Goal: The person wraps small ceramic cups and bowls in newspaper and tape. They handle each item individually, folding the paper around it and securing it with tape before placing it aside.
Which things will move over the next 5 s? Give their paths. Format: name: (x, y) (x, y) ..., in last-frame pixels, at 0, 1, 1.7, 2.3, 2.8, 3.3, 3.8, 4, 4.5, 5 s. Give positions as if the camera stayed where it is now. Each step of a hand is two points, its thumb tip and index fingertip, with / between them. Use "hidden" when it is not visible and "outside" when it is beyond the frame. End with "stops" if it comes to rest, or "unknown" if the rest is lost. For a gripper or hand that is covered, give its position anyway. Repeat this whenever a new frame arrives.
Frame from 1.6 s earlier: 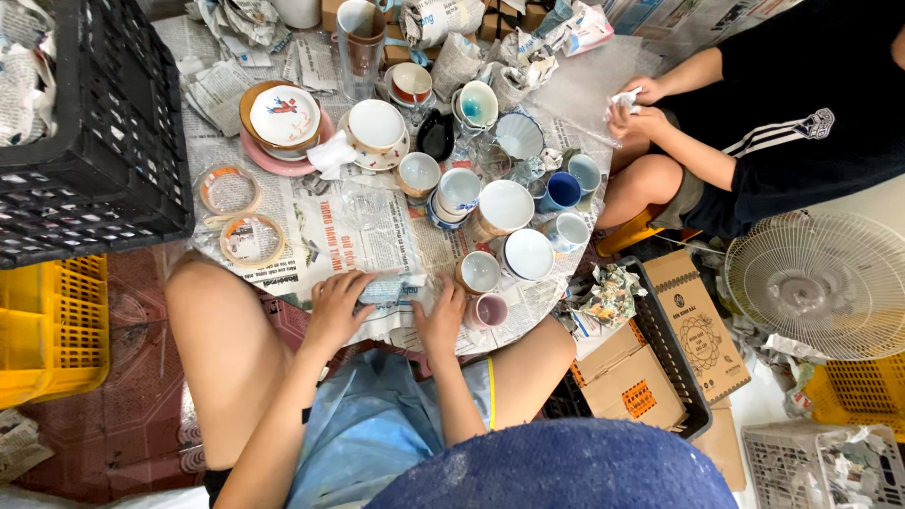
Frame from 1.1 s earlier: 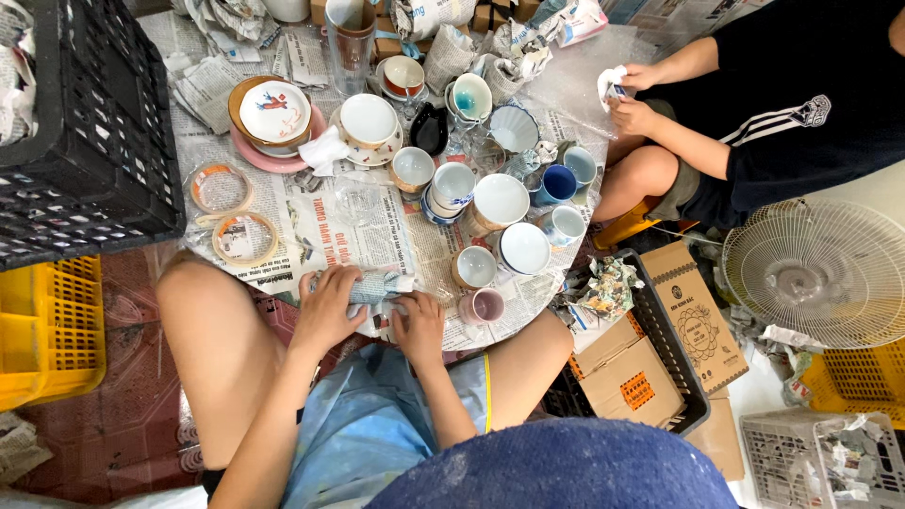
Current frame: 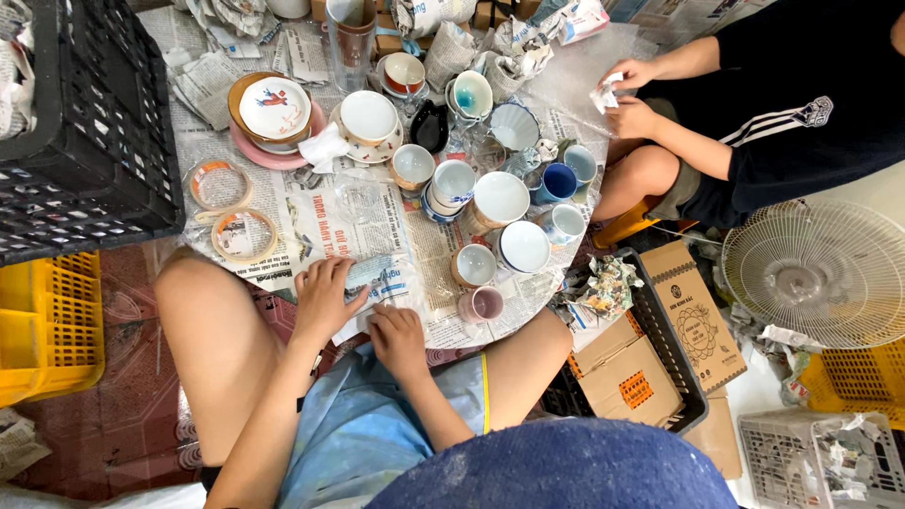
small cup wrapped in newspaper: (365, 280) (362, 286) (365, 298) (382, 299) (378, 302) (373, 305) (372, 306) (375, 305) (372, 307) (362, 295)
left hand: (368, 290)/(350, 260) (365, 303)/(350, 273) (364, 316)/(351, 285) (376, 319)/(375, 281) (373, 320)/(375, 282) (377, 322)/(370, 280) (374, 323)/(371, 282) (373, 324)/(371, 282) (374, 324)/(374, 285) (373, 289)/(362, 268)
right hand: (371, 326)/(372, 316) (378, 306)/(371, 273) (388, 313)/(380, 299) (403, 304)/(409, 281) (400, 320)/(403, 302) (398, 311)/(402, 293) (393, 308)/(389, 293) (399, 311)/(396, 301) (389, 307)/(395, 289) (368, 331)/(384, 297)

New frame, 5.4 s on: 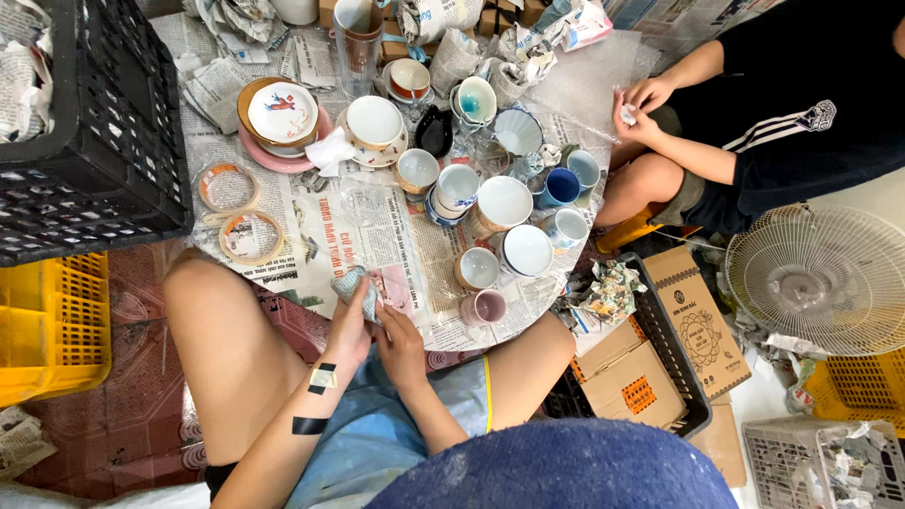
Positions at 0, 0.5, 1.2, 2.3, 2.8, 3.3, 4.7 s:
small cup wrapped in newspaper: (356, 291) (380, 299) (390, 312) (381, 308) (254, 284) (285, 293) (347, 339)
roll of clear tape: (250, 239) (250, 239) (250, 239) (250, 239) (250, 239) (277, 245) (343, 295)
left hand: (364, 281)/(368, 274) (387, 298)/(392, 291) (393, 314)/(409, 311) (389, 320)/(381, 291) (257, 293)/(244, 269) (289, 306)/(273, 269) (342, 365)/(346, 313)
right hand: (378, 324)/(380, 303) (393, 320)/(406, 306) (412, 303)/(403, 291) (411, 283)/(384, 288) (311, 272)/(321, 250) (309, 253)/(313, 248) (375, 301)/(376, 280)

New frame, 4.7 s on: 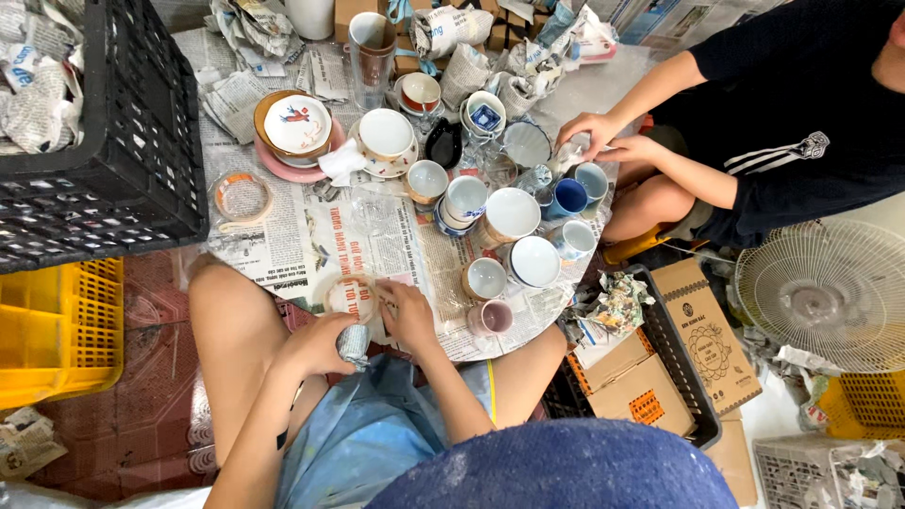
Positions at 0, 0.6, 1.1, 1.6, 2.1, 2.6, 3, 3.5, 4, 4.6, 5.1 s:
small cup wrapped in newspaper: (353, 344) (373, 340) (395, 345) (389, 335) (379, 316) (386, 319) (382, 329) (387, 332) (387, 323) (397, 330) (396, 327)
roll of clear tape: (351, 300) (382, 296) (373, 293) (378, 283) stops
left hand: (349, 370)/(353, 318) (374, 364)/(378, 314) (390, 368)/(405, 321) (387, 360)/(394, 314) (387, 333)/(377, 297) (384, 330)/(381, 305) (386, 342)/(381, 308) (380, 330)/(383, 308) (387, 331)/(377, 298) (408, 345)/(398, 300) (409, 345)/(392, 292)
right hand: (382, 307)/(383, 286) (410, 302)/(414, 299) (406, 317)/(407, 313) (414, 305)/(416, 303) (448, 311)/(445, 310) (388, 346)/(399, 334) (380, 358)/(387, 341) (386, 358)/(390, 334) (408, 338)/(410, 319) (433, 314)/(416, 307) (422, 316)/(412, 303)

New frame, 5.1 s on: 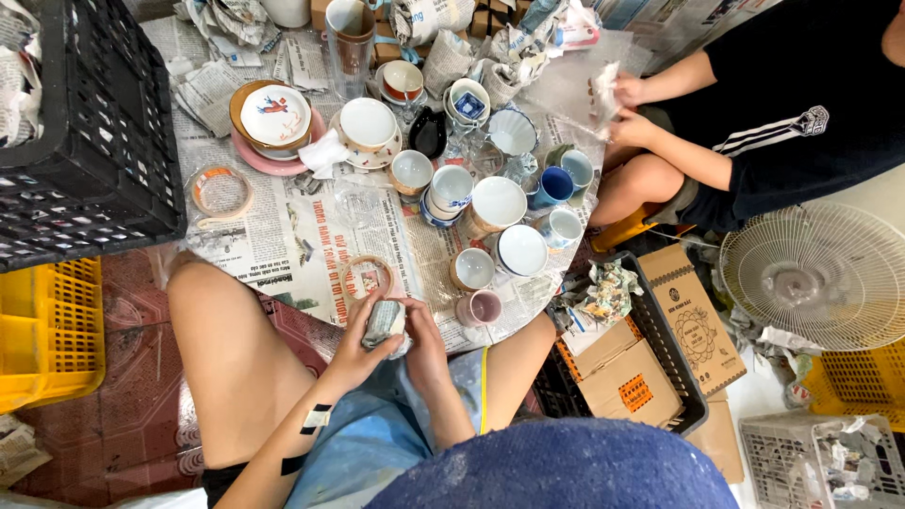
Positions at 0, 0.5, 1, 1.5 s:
small cup wrapped in newspaper: (385, 324) (393, 311) (430, 196) (470, 59)
left hand: (399, 342)/(380, 288) (380, 325)/(373, 289) (366, 240)/(356, 208) (389, 161)/(386, 143)
right hand: (412, 313)/(401, 300) (394, 328)/(395, 309) (414, 198)/(426, 193) (459, 63)/(470, 62)

